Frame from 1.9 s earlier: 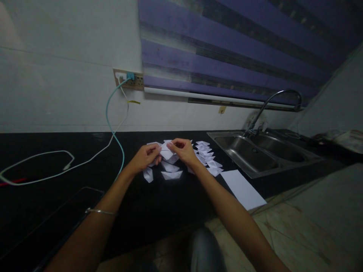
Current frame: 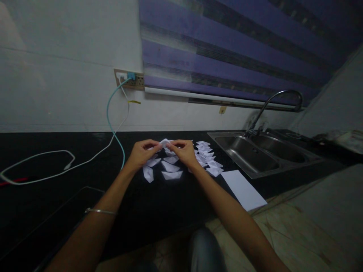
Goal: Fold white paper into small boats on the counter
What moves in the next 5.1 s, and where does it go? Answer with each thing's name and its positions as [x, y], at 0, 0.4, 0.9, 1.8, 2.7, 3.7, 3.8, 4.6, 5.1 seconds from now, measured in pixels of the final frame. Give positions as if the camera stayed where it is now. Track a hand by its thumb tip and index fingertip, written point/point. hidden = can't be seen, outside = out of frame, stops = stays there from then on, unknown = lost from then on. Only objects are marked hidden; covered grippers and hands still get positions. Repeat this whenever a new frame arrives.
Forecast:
white paper boat: [164, 144] [164, 144] [165, 145] [166, 147] [163, 143] [160, 153] [160, 151] [162, 154] [166, 151]
left hand: [162, 147]/[161, 146] [162, 147]/[162, 147] [164, 148]/[161, 142] [165, 147]/[165, 149] [160, 146]/[154, 155] [163, 156]/[157, 160] [164, 156]/[159, 157] [168, 150]/[163, 148] [168, 156]/[167, 149]
right hand: [166, 145]/[167, 146] [166, 146]/[167, 146] [166, 145]/[171, 142] [167, 145]/[175, 142] [166, 147]/[166, 147] [157, 159]/[164, 157] [157, 160]/[163, 158] [160, 159]/[164, 156] [168, 152]/[169, 148]

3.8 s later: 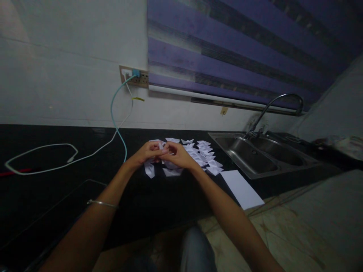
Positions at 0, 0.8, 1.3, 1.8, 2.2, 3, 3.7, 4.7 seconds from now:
left hand: [166, 152]/[161, 154] [170, 147]/[165, 145] [169, 153]/[169, 146] [168, 147]/[164, 139] [168, 143]/[168, 150] [167, 143]/[163, 155] [162, 140]/[161, 151] [156, 134]/[161, 137]
right hand: [159, 156]/[165, 154] [162, 155]/[166, 153] [169, 149]/[171, 146] [170, 145]/[165, 140] [170, 145]/[165, 143] [166, 143]/[166, 144] [168, 140]/[168, 141] [166, 138]/[167, 139]

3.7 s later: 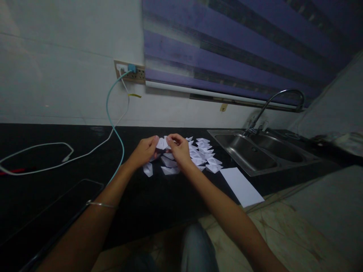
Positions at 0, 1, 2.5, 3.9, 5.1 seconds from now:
white paper boat: [162, 144] [161, 139] [160, 141] [164, 143] [169, 139]
left hand: [160, 138]/[159, 149] [154, 131]/[159, 135] [156, 132]/[152, 152] [162, 140]/[154, 153] [146, 169]/[150, 167]
right hand: [166, 138]/[167, 139] [164, 136]/[165, 137] [160, 146]/[163, 141] [161, 145]/[161, 141] [171, 141]/[171, 143]

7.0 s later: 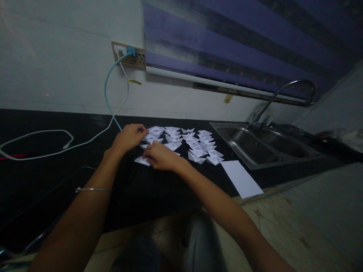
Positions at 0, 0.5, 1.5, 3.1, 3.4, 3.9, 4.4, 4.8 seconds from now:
white paper boat: [143, 160] [145, 154] [152, 155] stops
white paper sheet: [241, 178] [241, 178] [237, 173] [242, 140] [192, 150] [170, 143] [161, 135] [166, 131]
left hand: [149, 132]/[147, 135] [151, 132]/[148, 138] [152, 127]/[154, 134] [148, 111]/[166, 122] [156, 118]/[176, 127] [172, 132]/[178, 134] [160, 122]/[166, 130] [172, 133]/[168, 130]
right hand: [148, 159]/[145, 160] [151, 152]/[145, 150] [235, 181]/[231, 178] [260, 146]/[261, 145] [201, 138]/[202, 135] [166, 121]/[164, 119] [170, 127]/[168, 128] [173, 123]/[173, 126]

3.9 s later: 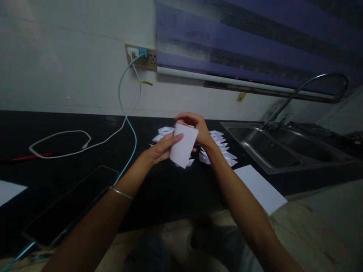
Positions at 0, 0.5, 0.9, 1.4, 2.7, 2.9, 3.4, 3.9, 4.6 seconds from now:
white paper sheet: [184, 145] [173, 137] [179, 132] [178, 134] [174, 123] [174, 123] [174, 124] [171, 128] [167, 134]
left hand: [185, 134]/[190, 136] [172, 123]/[177, 130] [184, 134]/[179, 131] [184, 135]/[180, 135] [176, 129]/[172, 130] [176, 129]/[172, 131] [171, 130]/[167, 140] [172, 131]/[168, 141] [158, 121]/[159, 133]
right hand: [179, 122]/[176, 120] [182, 128]/[180, 129] [185, 124]/[185, 127] [184, 125]/[184, 128] [178, 132]/[179, 138] [177, 135]/[179, 144] [178, 134]/[181, 143] [177, 138]/[182, 148] [175, 143]/[181, 152]

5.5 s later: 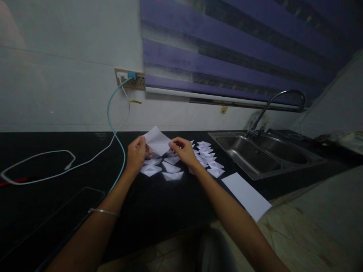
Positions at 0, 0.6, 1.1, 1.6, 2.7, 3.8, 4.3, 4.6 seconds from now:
white paper sheet: [157, 141] [159, 140] [158, 151] [166, 141] [163, 153] [165, 158] stops
left hand: [147, 135]/[148, 144] [156, 146]/[156, 150] [152, 149]/[153, 148] [158, 145]/[158, 148] [164, 151]/[164, 156] [165, 156]/[163, 162] [163, 153]/[160, 159] [163, 150]/[157, 162]
right hand: [169, 144]/[169, 146] [172, 142]/[172, 133] [167, 148]/[169, 133] [169, 145]/[167, 143] [171, 144]/[167, 144] [165, 150]/[164, 152] stops

